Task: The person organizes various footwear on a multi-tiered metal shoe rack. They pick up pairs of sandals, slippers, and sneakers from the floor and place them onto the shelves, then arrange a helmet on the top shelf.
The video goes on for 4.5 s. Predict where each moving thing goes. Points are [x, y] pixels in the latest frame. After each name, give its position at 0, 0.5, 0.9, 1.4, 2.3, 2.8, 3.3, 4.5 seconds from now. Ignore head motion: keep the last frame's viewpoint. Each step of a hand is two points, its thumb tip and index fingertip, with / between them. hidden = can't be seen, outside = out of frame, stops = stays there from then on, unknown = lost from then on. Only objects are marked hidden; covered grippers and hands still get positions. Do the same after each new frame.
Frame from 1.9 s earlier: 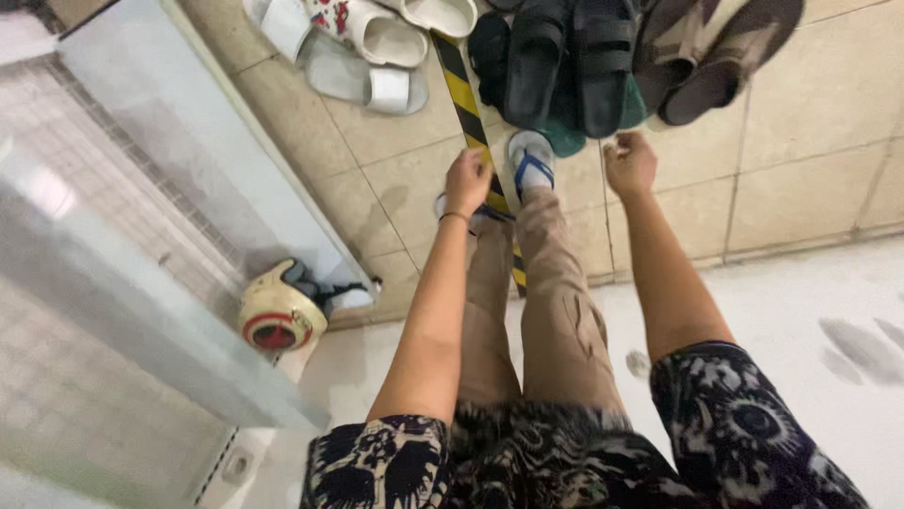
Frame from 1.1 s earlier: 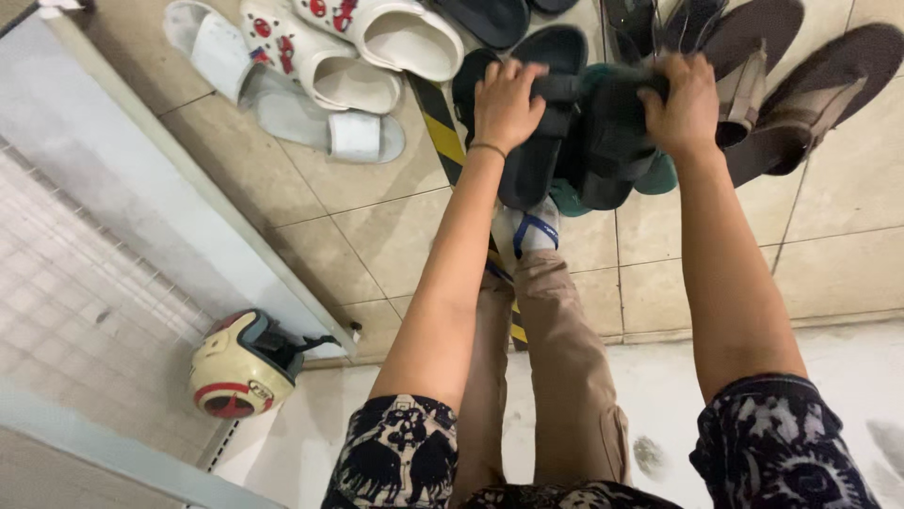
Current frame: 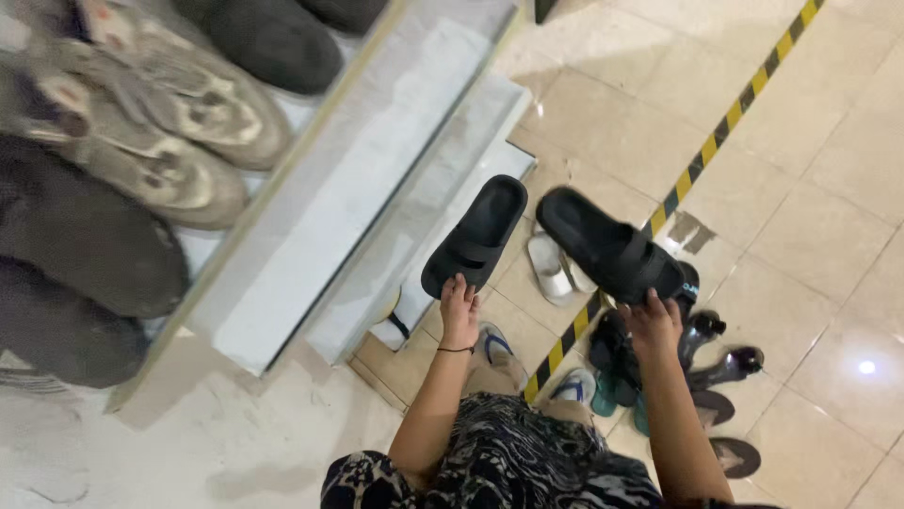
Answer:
black double-band slide: [476, 236] [371, 205] [359, 184] [377, 149] [482, 20] [477, 33] [472, 28] [464, 16]
black double-band slide: [607, 246] [453, 107] [437, 89] [433, 78] [433, 78] [439, 83] [439, 79] [428, 51]
left hand: [458, 277]/[456, 272] [375, 260]/[378, 262] [368, 247]/[372, 246] [388, 214]/[391, 217] [482, 105]/[481, 101] [422, 104]/[411, 114] [424, 110]/[399, 110] [473, 129]/[460, 93]
right hand: [652, 289]/[658, 290] [493, 151]/[501, 153] [464, 118]/[468, 121] [462, 107]/[465, 112] [522, 74]/[524, 78] [511, 32]/[505, 20] [498, 60]/[504, 37] [484, 103]/[495, 65]

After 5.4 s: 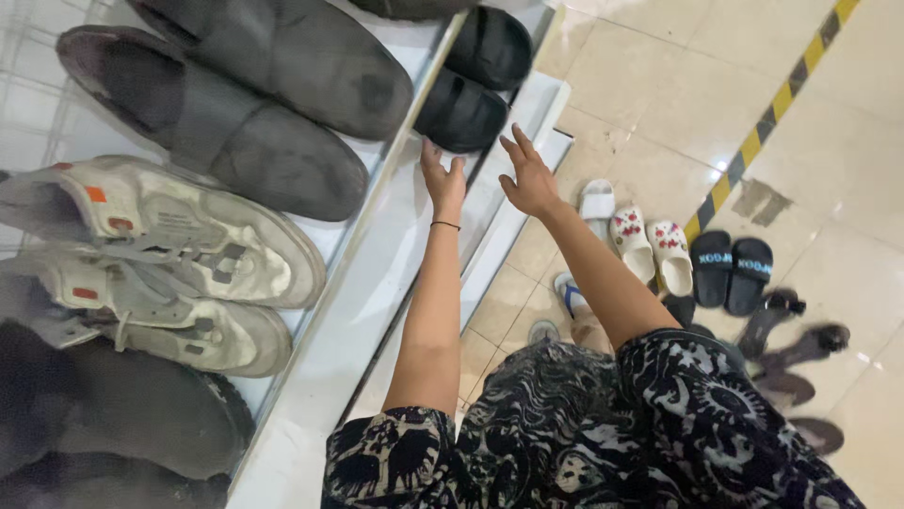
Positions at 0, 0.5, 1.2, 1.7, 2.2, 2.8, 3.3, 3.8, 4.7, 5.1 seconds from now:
black arcox slide: [710, 267] [710, 267] [710, 267] [710, 267] [704, 279] [710, 316] [684, 311] [484, 204] [416, 186] [412, 178]
black arcox slide: [749, 276] [749, 276] [749, 276] [749, 276] [828, 274] [863, 285] [720, 347] [398, 361] [361, 289] [373, 272]
left hand: [459, 157]/[425, 134] [547, 334]/[543, 318] [633, 328]/[629, 319] [723, 249]/[728, 242] [736, 247]/[740, 235] [717, 284]/[708, 274] [601, 340]/[603, 341] [466, 335]/[468, 333] [408, 306]/[413, 297] [416, 291]/[411, 288]
right hand: [505, 180]/[504, 139] [631, 385]/[637, 380] [702, 386]/[702, 386] [702, 294]/[689, 288] [688, 266]/[677, 263] [693, 326]/[685, 324] [707, 352]/[709, 336] [542, 221]/[541, 201] [435, 230]/[450, 199] [434, 220]/[447, 198]

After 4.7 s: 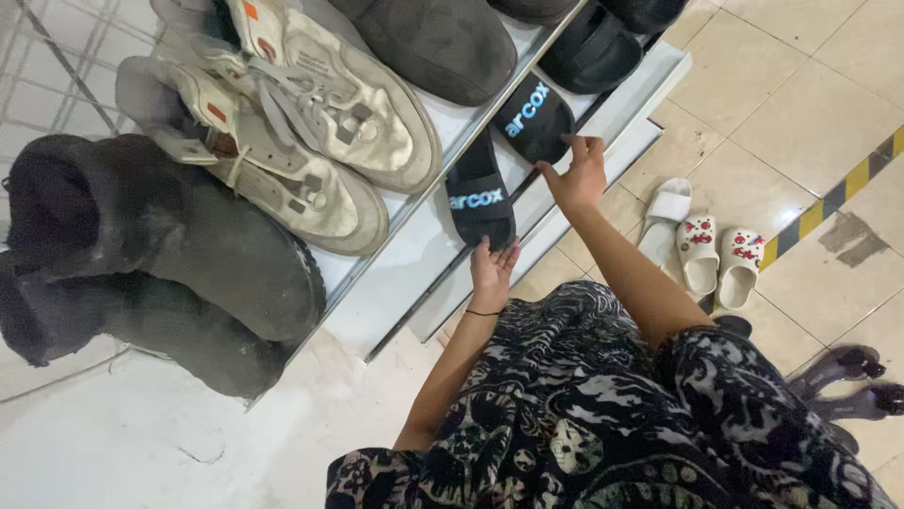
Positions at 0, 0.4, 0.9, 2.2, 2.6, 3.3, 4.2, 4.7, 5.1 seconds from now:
black arcox slide: [534, 119] [533, 109] [539, 117] [544, 99] stops
black arcox slide: [479, 194] [488, 184] [491, 163] [508, 153] [508, 151] [503, 146] stops
white Spider-Man clog: [696, 252] [696, 252] [696, 252] [696, 252] [696, 252] [696, 252] [696, 252] [696, 252] [700, 276]
left hand: [486, 242]/[489, 237] [495, 231]/[488, 228] [497, 193]/[464, 182] [517, 184]/[478, 172] [516, 184]/[480, 174] [572, 240]/[548, 210] [688, 288]/[690, 277] [728, 231]/[736, 218] [731, 253]/[729, 237]
right hand: [539, 168]/[563, 139] [541, 158]/[562, 137] [514, 200]/[523, 172] [562, 146]/[570, 116] [565, 158]/[571, 122] [601, 221]/[615, 197] [724, 354]/[720, 351] [654, 238]/[651, 236] [688, 249]/[681, 238]

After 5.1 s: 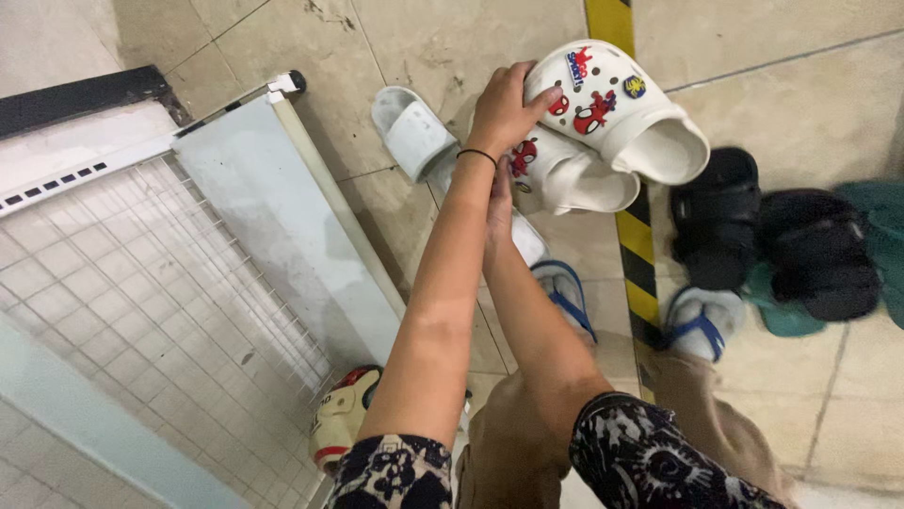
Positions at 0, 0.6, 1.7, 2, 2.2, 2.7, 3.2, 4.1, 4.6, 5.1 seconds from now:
white Spider-Man clog: [565, 173] [636, 305] outside outside outside outside outside outside stops
white Spider-Man clog: [616, 110] [563, 257] outside outside outside outside outside outside stops
left hand: [557, 93]/[530, 63] [526, 328]/[526, 318] outside outside outside outside outside outside outside outside
right hand: [504, 160]/[477, 160] [618, 373]/[611, 359] outside outside outside outside outside outside outside outside

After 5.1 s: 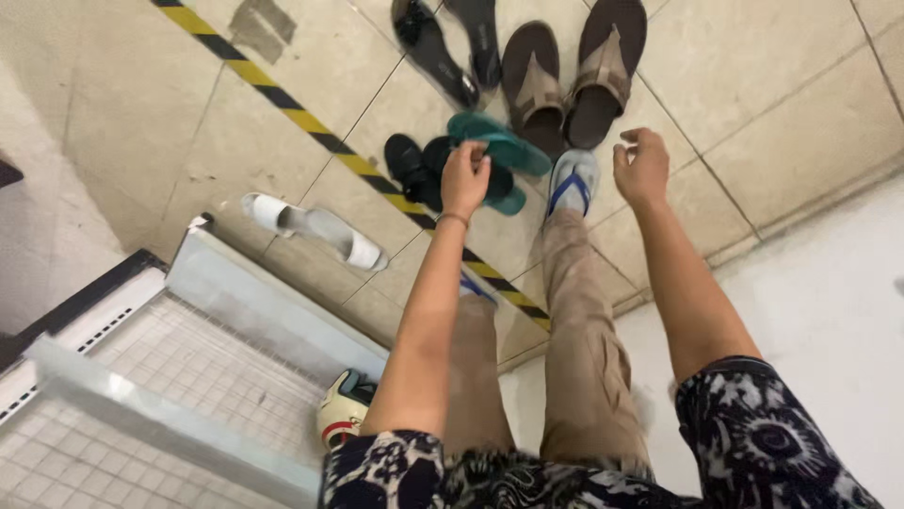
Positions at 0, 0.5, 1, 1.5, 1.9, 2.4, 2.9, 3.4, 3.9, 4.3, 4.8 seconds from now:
brown thong sandal: [534, 88] [542, 86] [534, 133] [425, 360] outside outside outside outside outside outside outside
brown thong sandal: [605, 71] [600, 51] [602, 91] [499, 298] outside outside outside outside outside outside outside
left hand: [489, 156]/[483, 145] [531, 42]/[530, 12] [515, 109]/[515, 102] [429, 381]/[412, 380] outside outside outside outside outside outside outside
right hand: [619, 146]/[626, 136] [615, 26]/outside [630, 78]/[633, 54] [556, 250]/[582, 208] outside/[405, 495] outside outside outside outside outside outside

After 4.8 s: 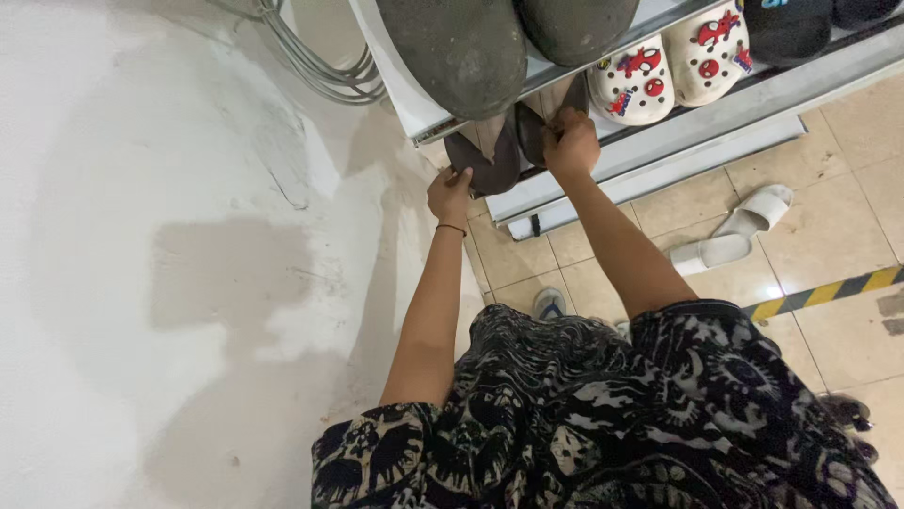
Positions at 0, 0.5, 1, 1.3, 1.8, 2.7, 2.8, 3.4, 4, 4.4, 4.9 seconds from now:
brown thong sandal: [548, 120] [550, 126] [571, 88] stops
brown thong sandal: [484, 153] [489, 152] [504, 120] stops
black strapped sandal: [746, 351] [746, 351] [746, 351] [746, 351] [746, 351] [746, 351] [746, 351] [749, 354] [748, 293] [768, 180] [791, 99]
black strapped sandal: [737, 390] [737, 390] [737, 390] [737, 390] [737, 390] [724, 389] [717, 389] [732, 390] [792, 351] [842, 247] [868, 90]
left hand: [470, 170]/[456, 167] [475, 166]/[459, 162] [512, 212]/[492, 194] [577, 280]/[580, 262] [607, 321]/[612, 309] [686, 340]/[687, 326] [682, 342]/[685, 326] [705, 365]/[696, 360] [704, 295]/[692, 291] [716, 211]/[707, 212] [770, 142]/[762, 141]
right hand: [545, 132]/[557, 125] [556, 134]/[565, 123] [584, 198]/[592, 187] [647, 314]/[656, 311] [686, 469]/[689, 477] [697, 410]/[701, 419] [692, 408]/[694, 418] [698, 401]/[697, 406] [781, 370]/[779, 375] [837, 298]/[835, 294] outside/[901, 131]

